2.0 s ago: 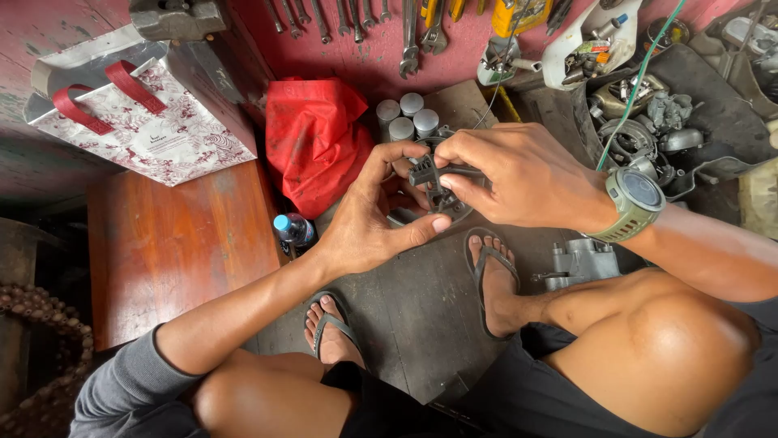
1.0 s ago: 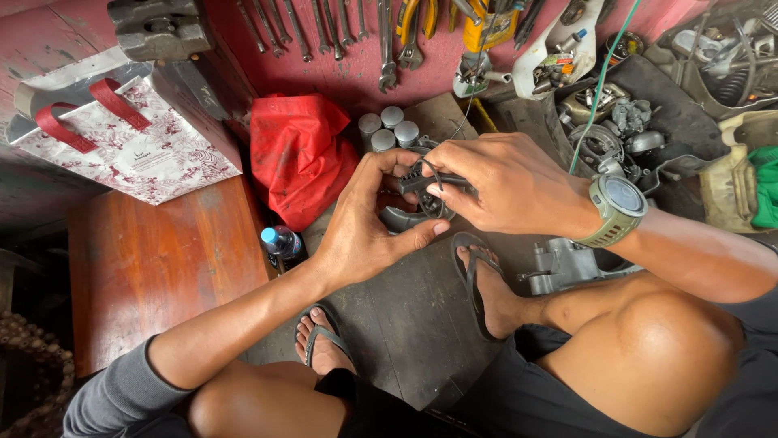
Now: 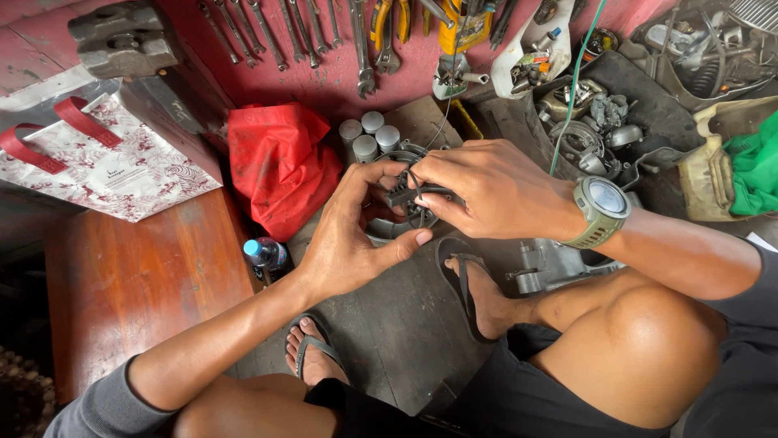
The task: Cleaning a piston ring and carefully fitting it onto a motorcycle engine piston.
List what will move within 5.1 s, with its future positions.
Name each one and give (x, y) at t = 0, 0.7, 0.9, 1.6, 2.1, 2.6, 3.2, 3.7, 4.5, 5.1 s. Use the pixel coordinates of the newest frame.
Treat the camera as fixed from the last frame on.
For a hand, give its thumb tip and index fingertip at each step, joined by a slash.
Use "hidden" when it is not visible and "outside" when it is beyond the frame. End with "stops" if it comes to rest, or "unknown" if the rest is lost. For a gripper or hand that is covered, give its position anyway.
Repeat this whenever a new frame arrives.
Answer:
right hand: (424, 196)/(420, 185) (419, 191)/(419, 183) (418, 191)/(417, 184) (428, 186)/(420, 179) (427, 187)/(424, 180) (429, 185)/(424, 178) (430, 183)/(421, 179) (428, 181)/(417, 177) stops

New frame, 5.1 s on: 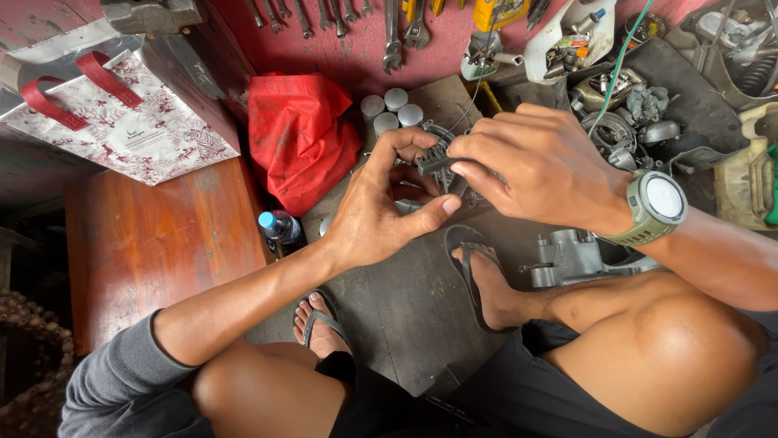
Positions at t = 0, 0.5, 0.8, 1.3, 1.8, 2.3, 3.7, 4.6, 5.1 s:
left hand: (453, 204)/(430, 145) (447, 197)/(432, 144) (449, 193)/(437, 146) (447, 193)/(438, 143) (451, 195)/(438, 138) (451, 202)/(439, 143) (438, 187)/(427, 139) stops
right hand: (454, 162)/(457, 151) (451, 164)/(454, 154) (453, 161)/(456, 151) (451, 168)/(454, 157) (452, 166)/(453, 155) (452, 165)/(453, 152) (445, 168)/(450, 167) (447, 161)/(440, 159) (446, 163)/(442, 164)

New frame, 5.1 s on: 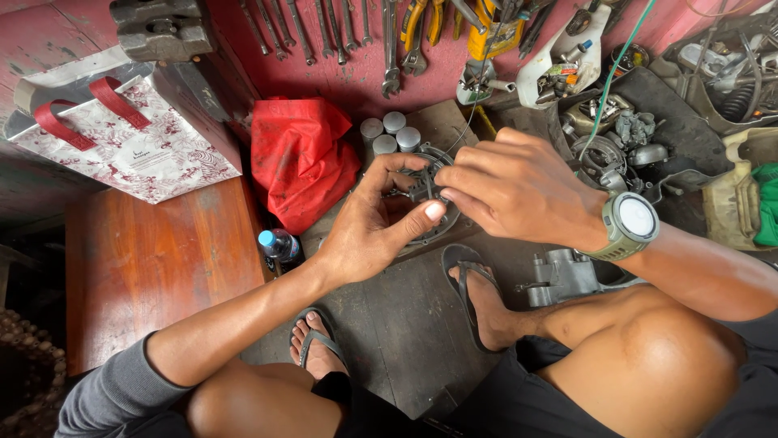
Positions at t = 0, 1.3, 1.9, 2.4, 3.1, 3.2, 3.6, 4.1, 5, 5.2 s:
small black brush: (432, 192) (424, 193) (420, 187) (416, 189) (420, 183) (415, 187) stops
left hand: (432, 210)/(420, 167) (426, 206)/(415, 164) (425, 209)/(411, 163) (424, 204)/(413, 171) (424, 205)/(419, 183) (424, 201)/(419, 176) (423, 197)/(419, 183) (423, 193)/(419, 183) (427, 196)/(424, 188) (429, 197)/(425, 186)
right hand: (443, 187)/(439, 188) (434, 193)/(433, 192) (432, 186)/(428, 182) (429, 190)/(425, 187) (431, 181)/(422, 177) (428, 189)/(425, 185) (426, 187)/(425, 184) (426, 193)/(430, 190) (426, 192)/(431, 190) (425, 188)/(429, 184)

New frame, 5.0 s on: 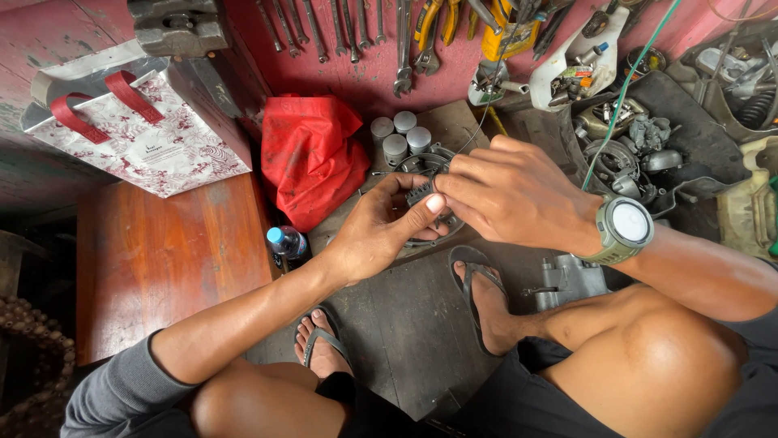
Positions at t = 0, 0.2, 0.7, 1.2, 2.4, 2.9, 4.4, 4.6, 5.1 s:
small black brush: (427, 191) (428, 190) (428, 191) (427, 187) hidden hidden (436, 179) (434, 175) (429, 189)
left hand: (442, 200)/(437, 191) (445, 201)/(439, 190) (441, 203)/(436, 191) (437, 195)/(432, 177) (430, 191)/(431, 186) (430, 187)/(433, 191) (439, 203)/(428, 177) (442, 214)/(420, 166) (442, 218)/(425, 158)
right hand: (441, 196)/(446, 194) (441, 192)/(445, 188) (441, 191)/(441, 189) (438, 199)/(443, 194) (438, 204)/(446, 202) (439, 199)/(443, 195) (446, 185)/(444, 174) (449, 187)/(445, 171) (453, 192)/(444, 188)

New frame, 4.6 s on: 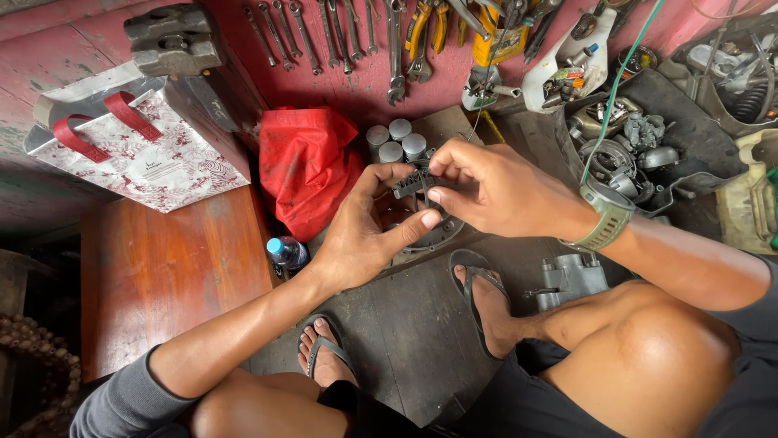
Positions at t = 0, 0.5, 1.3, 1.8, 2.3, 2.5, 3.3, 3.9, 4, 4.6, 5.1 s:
left hand: (432, 220)/(410, 173) (433, 224)/(414, 165) (433, 230)/(423, 165) (435, 229)/(422, 162) (431, 229)/(414, 161) (433, 231)/(416, 161) (434, 228)/(413, 158) (433, 233)/(414, 165) stops
right hand: (439, 193)/(435, 178) (443, 197)/(434, 194) (446, 194)/(436, 186) (452, 196)/(442, 192) (450, 194)/(441, 196) (450, 198)/(441, 196) (454, 193)/(446, 194) (454, 193)/(441, 192) (457, 191)/(446, 192) (449, 185)/(448, 185) (446, 196)/(445, 196)

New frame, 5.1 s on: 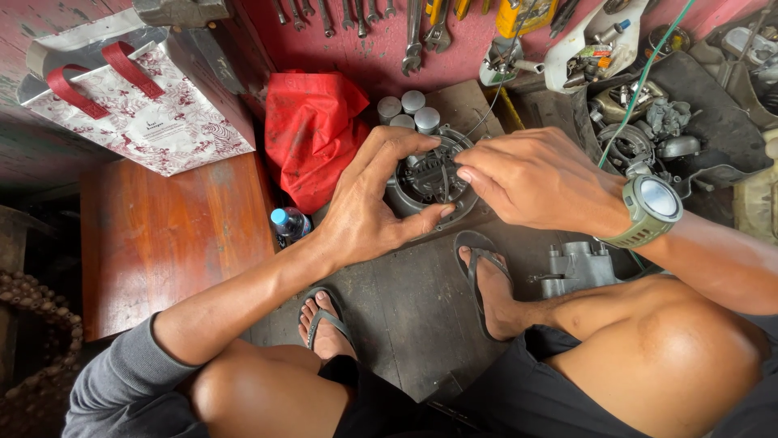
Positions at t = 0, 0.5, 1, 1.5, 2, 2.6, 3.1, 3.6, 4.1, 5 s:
small black brush: (445, 167) (464, 178) (453, 180) (452, 184) (452, 187) (446, 180) (445, 179) (446, 177) (449, 178) (450, 184)
left hand: (448, 206)/(439, 137) (449, 205)/(440, 136) (451, 211)/(443, 141) (455, 212)/(446, 139) (454, 211)/(445, 140) (456, 210)/(453, 139) (456, 206)/(460, 136) (459, 209)/(459, 140) (458, 212)/(462, 148) (459, 210)/(452, 138)
right hand: (465, 170)/(462, 170) (463, 187)/(455, 171) (460, 180)/(454, 172) (456, 186)/(445, 181) (456, 188)/(455, 187) (456, 182)/(453, 178) (458, 178)/(452, 172) (459, 178)/(449, 162) (459, 179)/(460, 171) (458, 184)/(449, 174)

